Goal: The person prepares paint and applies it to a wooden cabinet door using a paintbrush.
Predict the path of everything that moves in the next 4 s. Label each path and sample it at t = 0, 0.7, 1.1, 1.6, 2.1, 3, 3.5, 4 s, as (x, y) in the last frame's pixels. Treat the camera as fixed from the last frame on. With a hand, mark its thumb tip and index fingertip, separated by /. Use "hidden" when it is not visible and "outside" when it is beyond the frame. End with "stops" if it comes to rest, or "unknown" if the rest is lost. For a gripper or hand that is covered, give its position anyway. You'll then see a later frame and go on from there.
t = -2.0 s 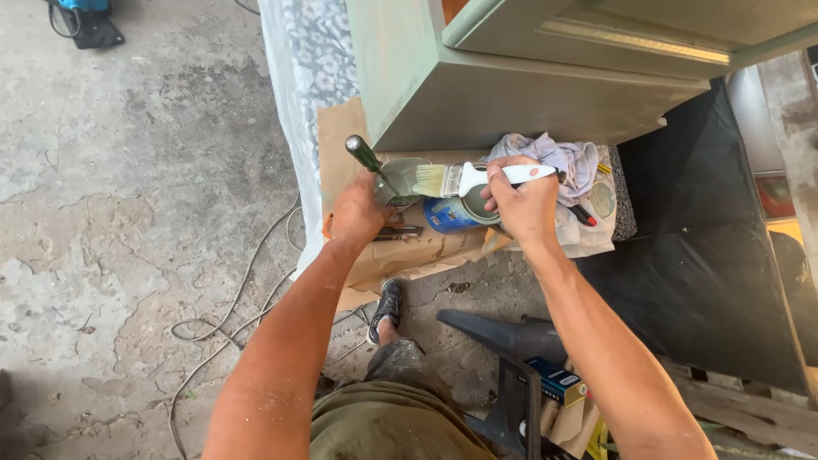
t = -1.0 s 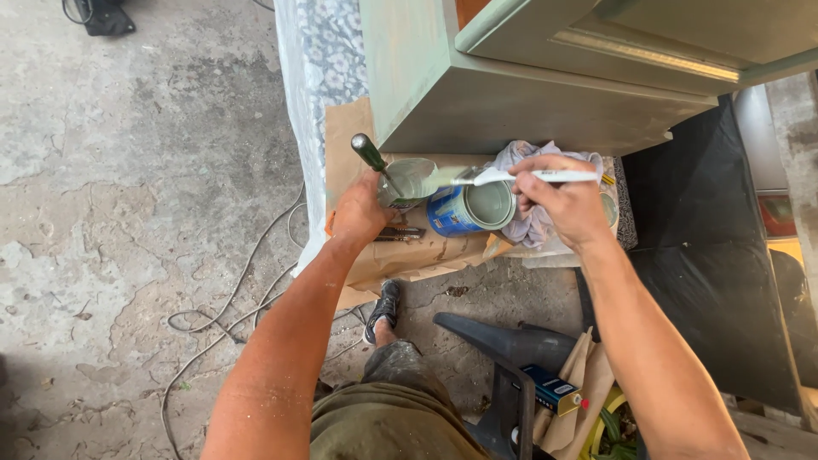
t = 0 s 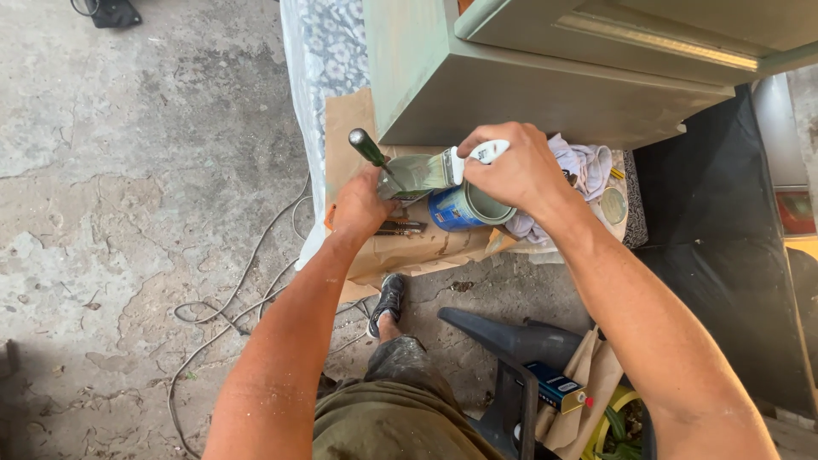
white-handled paintbrush: (458, 162) (541, 156) (559, 148) (508, 143) (512, 195) (520, 155) (560, 173) (556, 189)
right hand: (470, 163)/(457, 153) (553, 142)/(556, 139) (561, 123)/(564, 157) (509, 130)/(511, 134) (519, 199)/(514, 197) (531, 160)/(525, 150) (571, 158)/(568, 163) (569, 170)/(565, 169)

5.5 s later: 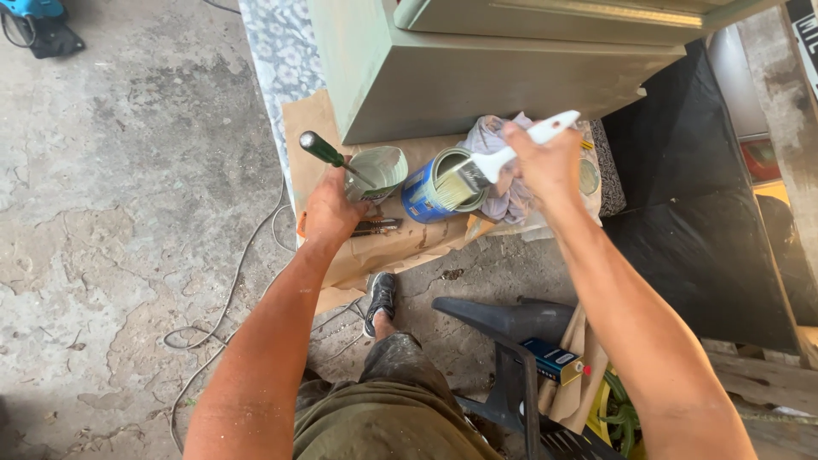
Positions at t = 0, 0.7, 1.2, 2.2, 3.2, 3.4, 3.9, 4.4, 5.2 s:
white-handled paintbrush: (492, 164) (481, 182) (500, 180) (421, 162) (432, 154) (431, 163) (451, 155) (462, 197) (381, 192)
green-handled screwdriver: (343, 162) (343, 165) (342, 164) (343, 165) (342, 163) (341, 165) (341, 165) (323, 176) (316, 166)
cut plastic container of pale green paint: (377, 172) (377, 173) (377, 173) (376, 176) (374, 173) (372, 176) (374, 177) (364, 179) (344, 184)
left hand: (367, 207)/(348, 158) (367, 206)/(347, 156) (367, 206)/(347, 155) (367, 207)/(348, 160) (364, 210)/(347, 163) (363, 209)/(346, 162) (364, 207)/(347, 164) (365, 216)/(336, 164) (352, 215)/(324, 165)
right hand: (507, 131)/(517, 141) (500, 171)/(492, 181) (507, 177)/(504, 171) (433, 165)/(426, 157) (444, 160)/(434, 148) (451, 172)/(441, 155) (472, 157)/(462, 143) (521, 222)/(496, 205) (406, 239)/(407, 216)

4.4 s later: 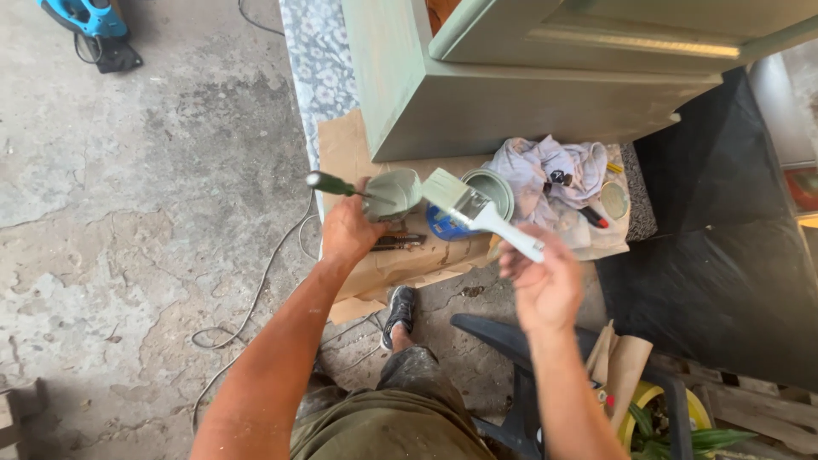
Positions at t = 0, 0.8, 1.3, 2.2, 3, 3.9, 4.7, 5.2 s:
white-handled paintbrush: (487, 216) (407, 207) (411, 209) (409, 213) (409, 213) (409, 213) (411, 214) (451, 228)
green-handled screwdriver: (353, 190) (346, 180) (348, 180) (347, 182) (411, 164) (414, 151) (402, 149) (392, 126)
cut plastic container of pale green paint: (391, 194) (372, 198) (373, 198) (372, 200) (373, 198) hidden (382, 209) (382, 209)
left hand: (391, 230)/(366, 179) (378, 228)/(354, 180) (382, 228)/(354, 177) (381, 228)/(352, 176) (379, 229)/(351, 177) (403, 194)/(397, 114) (408, 169)/(400, 130) (406, 135)/(391, 109)
right hand: (545, 244)/(521, 226) (430, 255)/(432, 232) (444, 250)/(446, 229) (394, 220)/(411, 176) (412, 163)/(406, 150) (401, 158)/(412, 140) (407, 246)/(426, 200) (457, 254)/(466, 230)

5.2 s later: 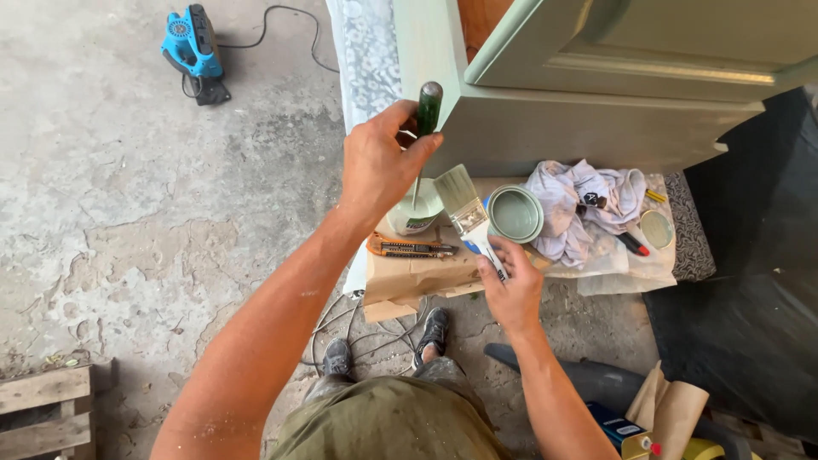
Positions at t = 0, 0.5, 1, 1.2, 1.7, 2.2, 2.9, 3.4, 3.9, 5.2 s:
white-handled paintbrush: (477, 233) (462, 213) (455, 223) (456, 224) (474, 228) (456, 223) (479, 226) (460, 220) (479, 226) (470, 220)
green-handled screwdriver: (424, 134) (441, 116) (437, 106) (429, 98) (416, 103) (431, 110) (421, 109) (430, 114) (417, 115) (412, 123)
left hand: (436, 142)/(424, 120) (451, 127)/(445, 103) (449, 110)/(441, 94) (441, 102)/(436, 90) (416, 109)/(406, 107) (433, 114)/(428, 111) (415, 115)/(428, 83) (422, 118)/(436, 96) (402, 117)/(425, 80) (400, 125)/(419, 94)
right hand: (482, 258)/(491, 237) (467, 235)/(473, 217) (464, 243)/(467, 227) (464, 244)/(468, 228) (481, 253)/(488, 231) (464, 245)/(469, 224) (487, 251)/(490, 232) (469, 242)/(471, 220) (494, 250)/(491, 227) (486, 238)/(482, 221)

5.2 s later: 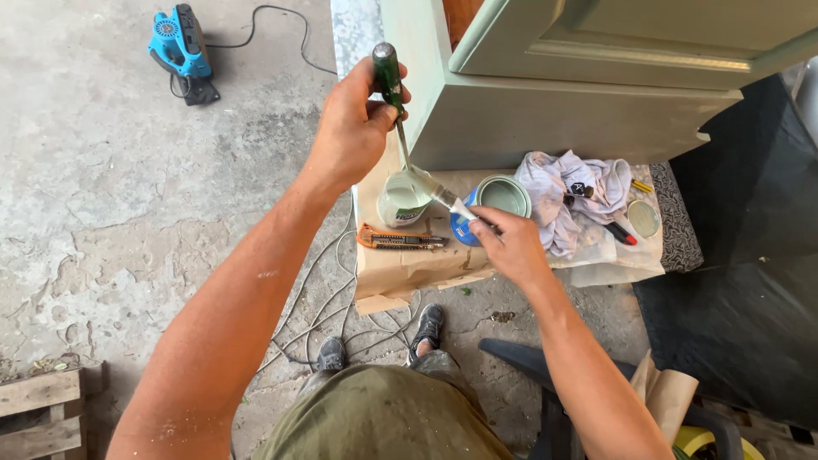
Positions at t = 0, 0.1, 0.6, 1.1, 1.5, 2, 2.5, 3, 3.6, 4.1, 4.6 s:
white-handled paintbrush: (458, 207) (455, 213) (472, 208) (530, 215) (524, 217) (524, 216) (524, 216) (504, 201) stops
green-handled screwdriver: (395, 106) (395, 106) (393, 113) (404, 127) (405, 131) (406, 131) (409, 132) (434, 140) (426, 181) (433, 186) (436, 185)
left hand: (384, 108)/(401, 77) (383, 107)/(401, 76) (387, 117)/(396, 87) (399, 133)/(403, 109) (400, 138)/(405, 112) (402, 138)/(406, 107) (406, 139)/(409, 108) (432, 154)/(435, 96) (413, 237)/(385, 169) (405, 235)/(397, 188) (395, 230)/(380, 182)
right hand: (473, 224)/(469, 208) (471, 226)/(468, 213) (489, 228)/(480, 226) (534, 236)/(541, 231) (528, 237)/(537, 234) (528, 238)/(537, 233) (527, 236)/(537, 232) (486, 190)/(521, 137) (426, 186)/(428, 172) (432, 191)/(426, 185) (438, 193)/(436, 185)

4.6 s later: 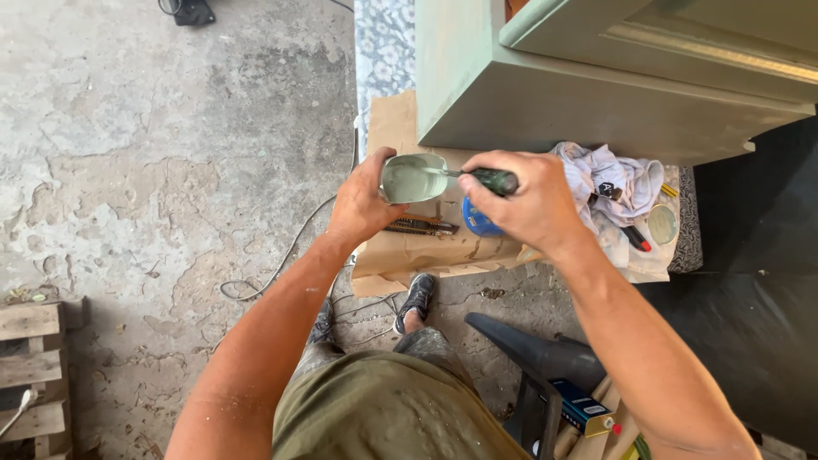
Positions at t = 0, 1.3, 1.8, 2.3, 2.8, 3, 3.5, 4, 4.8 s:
green-handled screwdriver: (465, 175) (463, 178) (456, 192) (456, 166) (460, 176) (464, 185) (459, 171) (471, 180) (472, 178)
left hand: (405, 208)/(395, 153) (392, 210)/(383, 155) (395, 213)/(388, 157) (393, 212)/(386, 157) (394, 202)/(388, 149) (393, 201)/(385, 144) (383, 200)/(385, 144) stops
right hand: (467, 186)/(466, 175) (455, 188)/(456, 178) (451, 196)/(450, 190) (450, 173)/(447, 169) (455, 175)/(454, 172) (465, 186)/(461, 184) (456, 173)/(455, 169) (472, 178)/(470, 178) (475, 173)/(471, 175)

